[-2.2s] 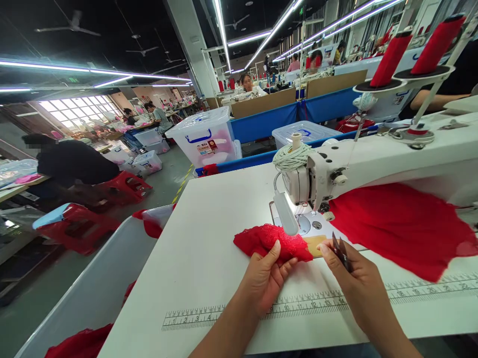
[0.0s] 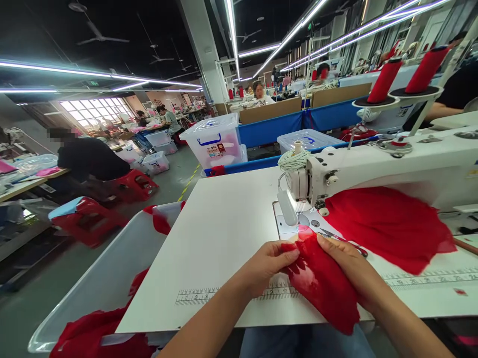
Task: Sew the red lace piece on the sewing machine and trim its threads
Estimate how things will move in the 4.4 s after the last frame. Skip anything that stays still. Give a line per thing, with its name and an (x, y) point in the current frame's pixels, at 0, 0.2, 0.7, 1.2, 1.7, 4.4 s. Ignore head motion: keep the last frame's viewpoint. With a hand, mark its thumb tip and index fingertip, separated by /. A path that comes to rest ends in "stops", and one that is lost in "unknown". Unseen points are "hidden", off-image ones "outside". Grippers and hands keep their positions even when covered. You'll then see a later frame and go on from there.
red lace fabric piece: (321, 278) (321, 266) (315, 256) (311, 250) (314, 250) (366, 236)
left hand: (305, 249)/(302, 258) (307, 248)/(302, 253) (302, 230)/(301, 235) (298, 227)/(296, 235) (294, 226)/(293, 234) (367, 212)/(346, 205)

